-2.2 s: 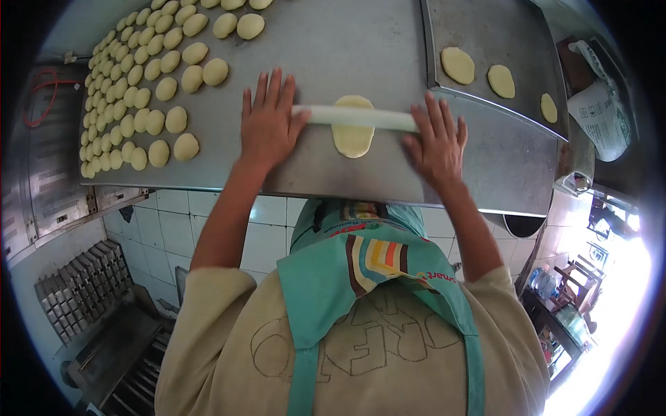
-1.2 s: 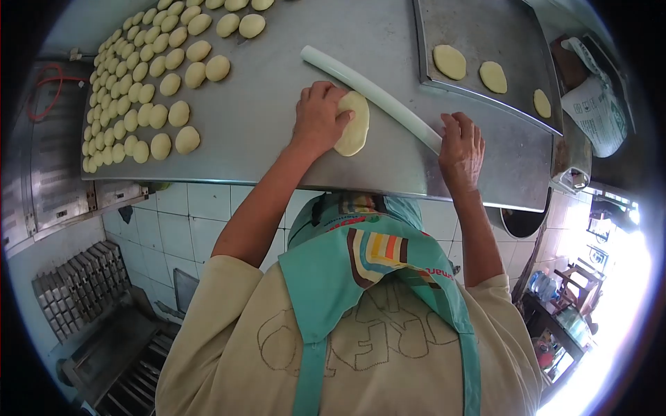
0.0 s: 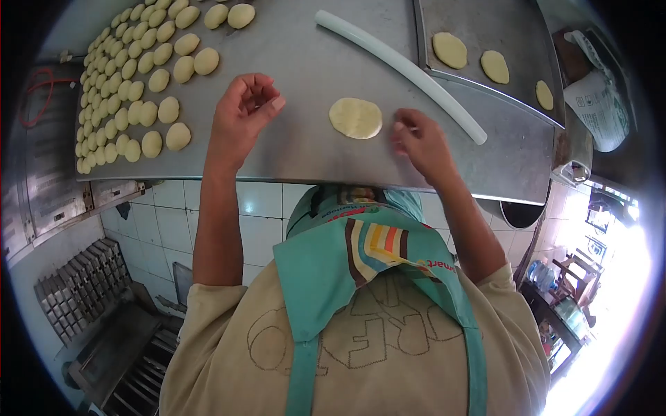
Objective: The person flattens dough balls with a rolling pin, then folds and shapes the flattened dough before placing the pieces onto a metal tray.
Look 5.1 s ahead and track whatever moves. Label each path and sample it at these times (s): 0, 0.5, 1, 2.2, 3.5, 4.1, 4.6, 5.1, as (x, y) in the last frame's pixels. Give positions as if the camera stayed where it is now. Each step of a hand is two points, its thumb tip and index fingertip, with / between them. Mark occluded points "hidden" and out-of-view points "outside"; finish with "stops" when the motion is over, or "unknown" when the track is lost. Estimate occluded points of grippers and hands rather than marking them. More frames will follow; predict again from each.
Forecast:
white rolling pin: (408, 69) (387, 89) (367, 145) (390, 128) (373, 156) (394, 136) (348, 125) (341, 76)
left hand: (278, 102)/(271, 84) (323, 63)/(324, 22) (303, 154)/(309, 130) (341, 104)/(357, 73) (354, 120)/(388, 110) (329, 139)/(335, 111) (282, 139)/(282, 115) (285, 58)/(273, 49)
right hand: (396, 123)/(398, 113) (428, 124)/(431, 102) (413, 172)/(401, 149) (415, 183)/(429, 162) (362, 236)/(385, 220) (451, 167)/(442, 138) (407, 147)/(406, 123) (388, 98)/(391, 75)

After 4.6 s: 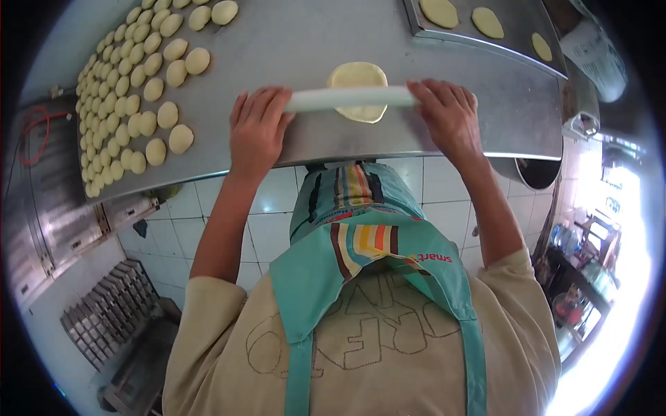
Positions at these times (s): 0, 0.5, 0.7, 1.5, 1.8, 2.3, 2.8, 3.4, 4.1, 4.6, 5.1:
white rolling pin: (356, 97) (339, 52) (337, 51) (352, 77) (356, 120) (353, 63) (374, 45) stops
flattened dough piece: (358, 90) (358, 90) (358, 90) (358, 90) (358, 90) (358, 90) (347, 85) (361, 90) (489, 65) (562, 36) (539, 35)
left hand: (291, 118)/(287, 93) (280, 41)/(266, 35) (281, 57)/(264, 40) (295, 104)/(293, 76) (302, 138)/(300, 113) (293, 59)/(293, 39) (335, 75)/(330, 61) (343, 84)/(345, 68) (429, 55)/(431, 41) (542, 24)/(537, 18) (518, 25)/(512, 18)
right hand: (420, 108)/(414, 83) (391, 64)/(390, 41) (391, 62)/(384, 36) (418, 85)/(413, 61) (418, 127)/(412, 108) (412, 66)/(417, 50) (372, 87)/(376, 71) (364, 85)/(371, 69) (460, 78)/(455, 59) (551, 33)/(546, 26) (530, 32)/(526, 28)

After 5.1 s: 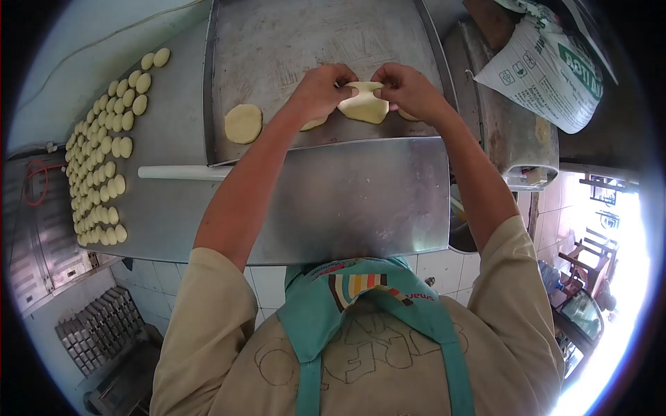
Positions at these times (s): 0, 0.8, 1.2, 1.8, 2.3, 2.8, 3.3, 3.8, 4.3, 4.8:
flattened dough piece: (409, 113) (409, 113) (412, 108) (417, 100) stops
left hand: (353, 92)/(351, 82) (355, 135)/(351, 116) (364, 126)/(359, 111) (413, 126)/(408, 109) (425, 144)/(410, 127) (423, 132)/(413, 109) (417, 122)/(407, 99) (421, 136)/(415, 111) (428, 144)/(417, 118) (304, 145)/(294, 119)
right hand: (375, 93)/(375, 87) (392, 124)/(380, 119) (389, 94)/(376, 87) (443, 108)/(432, 99) (445, 123)/(435, 120) (436, 105)/(428, 97) (426, 105)/(413, 84) (447, 115)/(437, 105) (445, 108)/(435, 96) (395, 104)/(374, 89)

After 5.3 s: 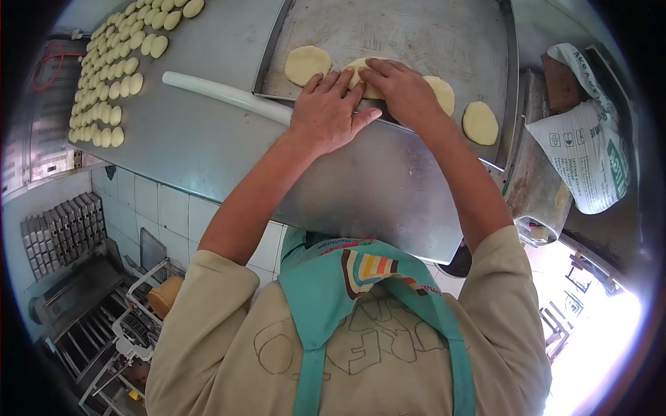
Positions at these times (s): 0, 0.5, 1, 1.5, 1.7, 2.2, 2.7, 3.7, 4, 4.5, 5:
flattened dough piece: (366, 78) (367, 78) (366, 88) (380, 78) (374, 78) (379, 80) (373, 76) stops
left hand: (373, 111)/(360, 80) (353, 98)/(338, 78) (313, 81)/(298, 65) (376, 103)/(373, 75) (374, 111)/(368, 87) (381, 89)/(377, 64) (366, 95)/(361, 67) (433, 124)/(430, 105) (436, 119)/(427, 102) (437, 113)/(431, 84) (438, 142)/(435, 112)
right hand: (378, 89)/(365, 71) (374, 75)/(358, 63) (332, 61)/(321, 59) (426, 76)/(404, 51) (414, 109)/(391, 97) (396, 83)/(385, 70) (402, 87)/(391, 76) (456, 111)/(446, 87) (445, 95)/(436, 78) (468, 106)/(461, 87) (458, 132)/(446, 119)

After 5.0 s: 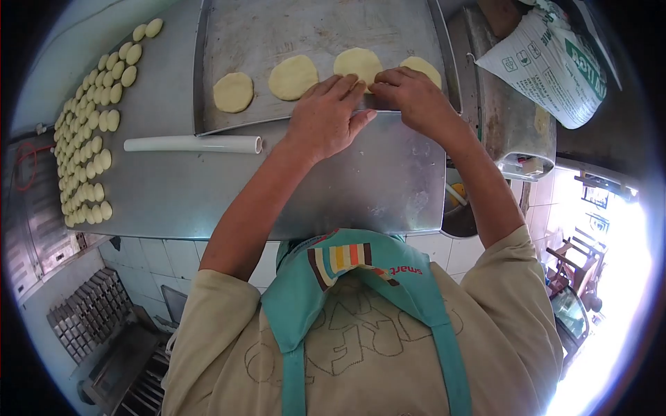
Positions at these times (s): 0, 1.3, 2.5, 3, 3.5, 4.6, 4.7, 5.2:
white rolling pin: (191, 144) (185, 136) (198, 158) (148, 186) (152, 160) (152, 139) (150, 141) (129, 163)
dough ball: hidden (94, 141) (136, 177) (154, 177) (154, 177) (154, 177) (156, 175) (141, 193)
left hand: (371, 113)/(360, 86) (106, 187)/(89, 182) (137, 185)/(133, 171) (127, 197)/(118, 177) (130, 146)/(118, 125) (141, 170)/(134, 159) (150, 168)/(144, 158) (124, 191)/(120, 179)
right hand: (392, 96)/(375, 87) (196, 158)/(168, 137) (222, 223)/(217, 202) (174, 200)/(160, 181) (167, 139)/(161, 110) (189, 162)/(177, 142) (187, 164)/(175, 144) (127, 195)/(128, 181)

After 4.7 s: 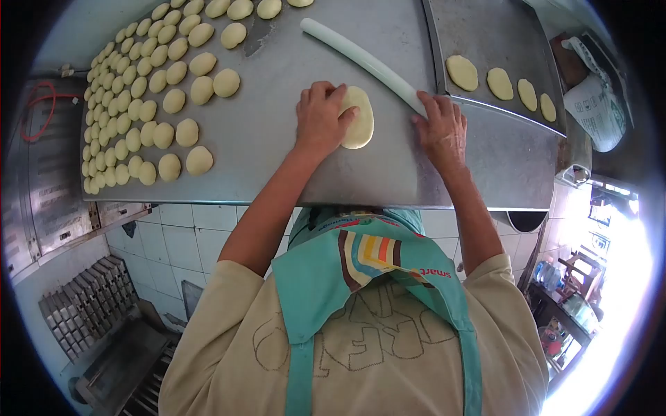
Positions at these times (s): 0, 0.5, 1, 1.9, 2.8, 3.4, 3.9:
white rolling pin: (384, 73) (385, 80) (389, 85) (358, 167) (359, 107) (370, 152) (385, 158)
dough ball: (356, 118) (349, 130) (369, 136) stops
left hand: (349, 107)/(342, 91) (341, 116)/(337, 97) (325, 86)/(319, 54) (316, 198)/(319, 172) (316, 110)/(302, 89) (324, 169)/(328, 146) (345, 136)/(371, 119)
right hand: (419, 116)/(422, 91) (349, 122)/(347, 105) (427, 136)/(438, 113) (417, 161)/(407, 147) (417, 120)/(411, 88) (434, 166)/(432, 147) (424, 215)/(432, 194)

